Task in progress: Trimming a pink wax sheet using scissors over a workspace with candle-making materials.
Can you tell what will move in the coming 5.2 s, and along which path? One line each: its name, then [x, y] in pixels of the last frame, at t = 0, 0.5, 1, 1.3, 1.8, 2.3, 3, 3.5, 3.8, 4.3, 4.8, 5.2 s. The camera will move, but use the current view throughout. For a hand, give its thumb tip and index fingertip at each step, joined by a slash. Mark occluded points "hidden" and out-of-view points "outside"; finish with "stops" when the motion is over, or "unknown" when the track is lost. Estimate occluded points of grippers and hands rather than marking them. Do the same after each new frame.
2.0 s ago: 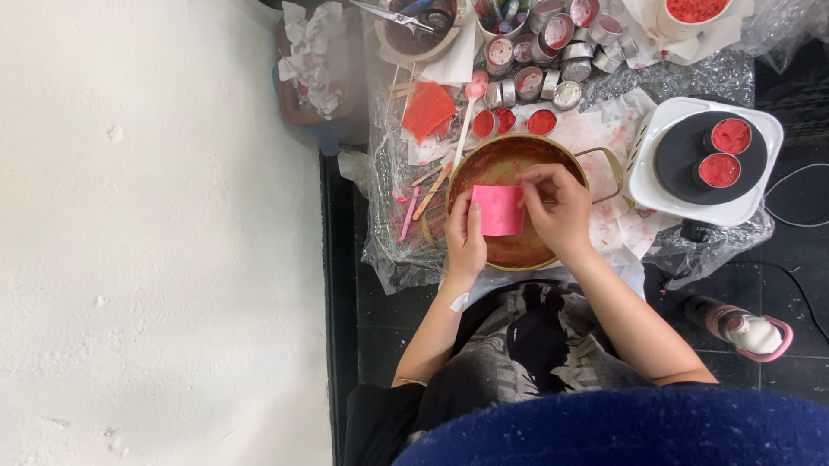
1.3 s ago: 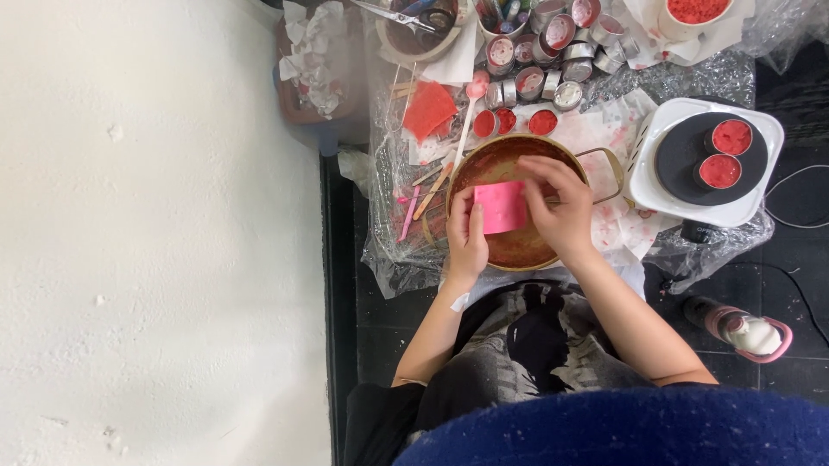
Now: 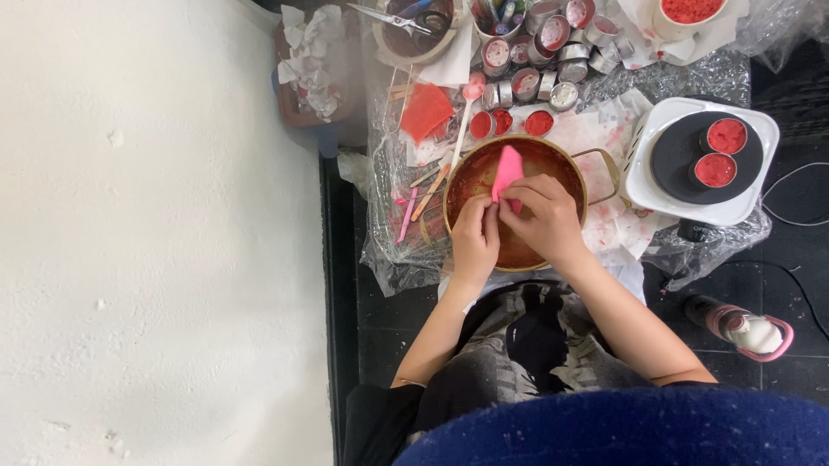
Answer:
pink square silicone mold: [508, 175] [501, 188] [500, 192] [498, 194] [493, 200] [496, 204] [500, 205] [499, 199] [498, 193] [495, 198] [497, 198] [487, 197]
left hand: [494, 206]/[492, 202] [488, 205]/[489, 199] [471, 204]/[479, 195] [468, 203]/[478, 197] [457, 200]/[468, 193] [491, 206]/[484, 191] [495, 205]/[492, 191] [491, 204]/[495, 193] [489, 202]/[491, 193] [491, 205]/[492, 193] [494, 207]/[494, 197] [476, 204]/[479, 195]
right hand: [504, 206]/[506, 194] [509, 194]/[513, 186] [535, 177]/[536, 183] [541, 177]/[527, 170] [522, 181]/[524, 176] [514, 192]/[516, 186] [519, 185]/[520, 179] [529, 182]/[527, 181] [523, 188]/[527, 184] [505, 199]/[506, 189] [511, 198]/[514, 193] [533, 181]/[538, 179]

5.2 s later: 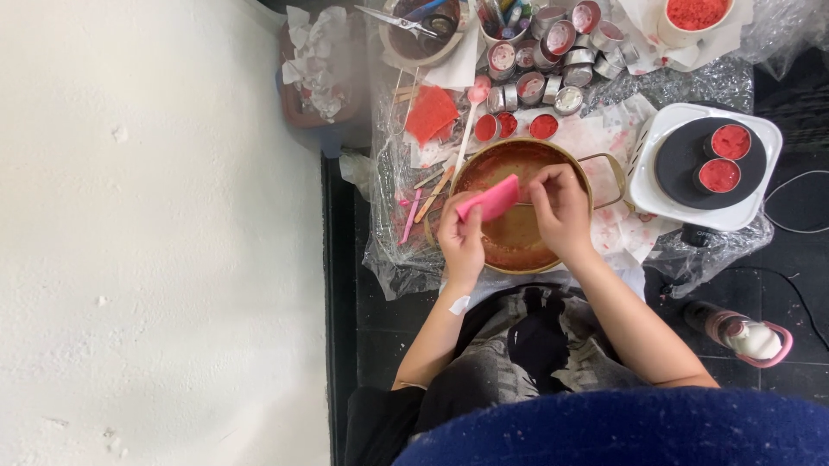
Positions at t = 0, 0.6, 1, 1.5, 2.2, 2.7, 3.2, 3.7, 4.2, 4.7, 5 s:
left hand: [478, 207]/[480, 197] [467, 209]/[456, 183] [466, 208]/[448, 181] [501, 216]/[452, 173] [498, 212]/[448, 177] [495, 210]/[448, 180] [492, 210]/[448, 185] [494, 213]/[453, 188] [494, 213]/[455, 190] [499, 213]/[466, 191] [505, 217]/[475, 196]
right hand: [534, 184]/[538, 182] [526, 186]/[527, 179] [513, 194]/[511, 190] [516, 196]/[513, 181] [513, 200]/[516, 195] [510, 202]/[514, 198] [510, 205]/[515, 195] [515, 202]/[523, 195] [520, 192]/[519, 187] [526, 189]/[522, 179] [515, 194]/[519, 184]

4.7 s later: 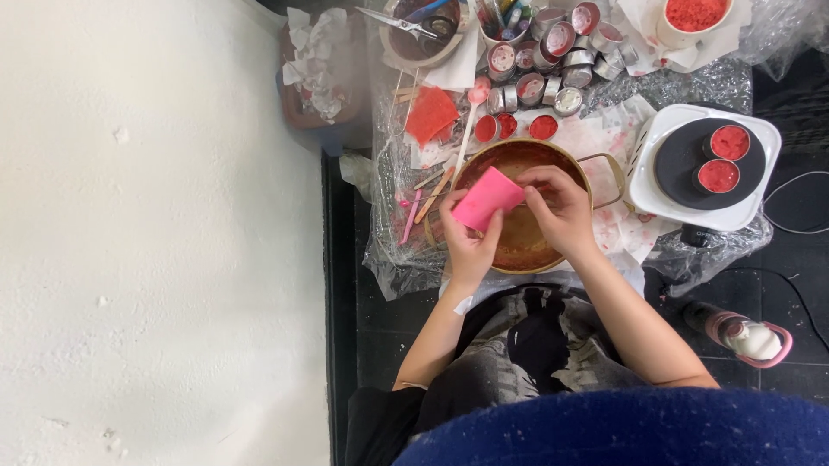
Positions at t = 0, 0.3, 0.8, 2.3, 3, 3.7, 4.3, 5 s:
pink square silicone mold: [488, 199] [492, 203] [493, 205] [490, 201] [447, 203] [442, 207] [388, 201] [393, 177]
thin metal palette knife: hidden hidden hidden hidden [507, 204] [512, 193] [583, 223] [583, 222]
left hand: [500, 214]/[467, 191] [507, 217]/[476, 196] [503, 217]/[473, 195] [473, 219]/[462, 192] [443, 217]/[418, 199] [433, 223]/[413, 202] [381, 219]/[371, 201] [377, 183]/[378, 158]
right hand: [528, 190]/[523, 180] [516, 194]/[520, 184] [525, 189]/[520, 185] [527, 181]/[519, 174] [526, 185]/[527, 183] [545, 212]/[533, 197] [595, 227]/[602, 218] [605, 235]/[597, 219]

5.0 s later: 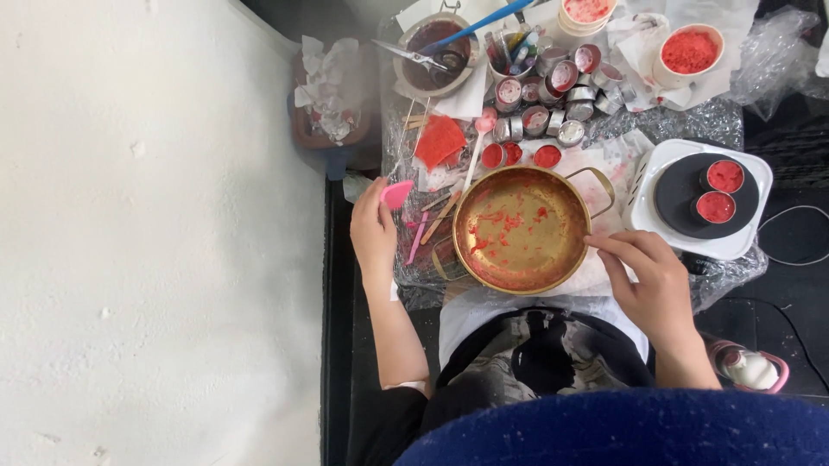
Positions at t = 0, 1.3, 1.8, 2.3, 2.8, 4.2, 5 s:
thin metal palette knife: [579, 241] [543, 240] [539, 238] [539, 238] [540, 236] [557, 231] [548, 230]
left hand: [381, 201]/[382, 177] [418, 210]/[416, 205] [425, 204]/[423, 196] [426, 201]/[424, 200] [427, 195]/[427, 188] [441, 242]/[444, 228] [484, 225]/[482, 208]
right hand: [600, 253]/[592, 238] [564, 262]/[551, 247] [562, 261]/[550, 246] [563, 262]/[552, 247] [563, 259]/[551, 246] [582, 248]/[574, 235] [571, 249]/[563, 237]

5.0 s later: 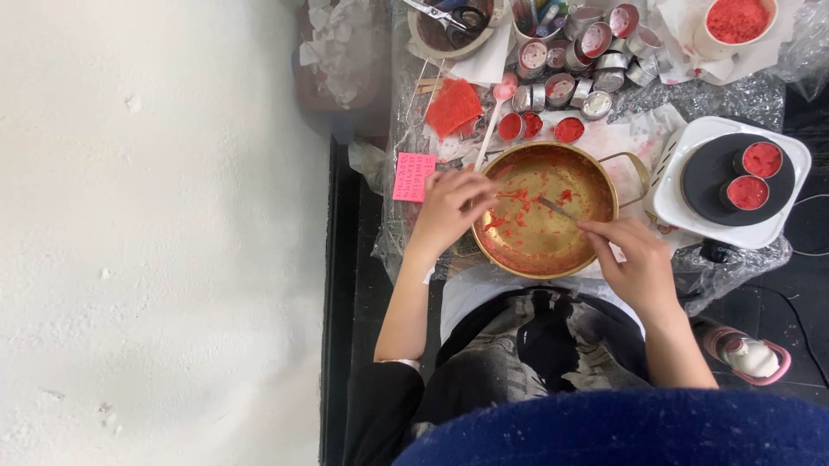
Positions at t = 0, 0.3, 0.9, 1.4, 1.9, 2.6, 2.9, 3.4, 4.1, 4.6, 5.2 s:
left hand: [500, 205]/[499, 188] [477, 202]/[477, 194] [440, 240]/[437, 232] [446, 236]/[444, 231] [448, 237]/[445, 232] [505, 209]/[503, 197] [439, 208]/[435, 205] [456, 223]/[451, 218] [464, 219]/[463, 207] [468, 224]/[469, 211] [504, 219]/[500, 218]

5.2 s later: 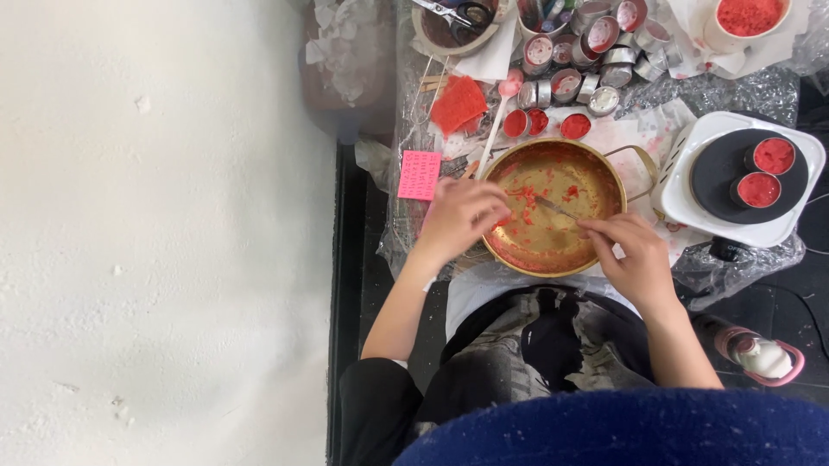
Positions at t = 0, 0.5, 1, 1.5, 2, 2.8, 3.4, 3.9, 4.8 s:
thin metal palette knife: [567, 214] [568, 214] [567, 214] [568, 214] [570, 218] [571, 217] [587, 212] [587, 214] [596, 228]
left hand: [505, 217]/[501, 216] [439, 184]/[442, 173] [439, 179]/[441, 173] [447, 180]/[445, 177] [504, 194]/[491, 189] [454, 180]/[452, 176] [518, 221]/[511, 210] [522, 227]/[500, 219] [525, 225]/[523, 218]
right hand: [591, 233]/[584, 220] [591, 233]/[584, 221] [593, 238]/[585, 221] [592, 237]/[586, 221] [594, 237]/[585, 223] [593, 236]/[587, 222] [628, 234]/[618, 221] [625, 239]/[612, 226] [643, 248]/[629, 243]

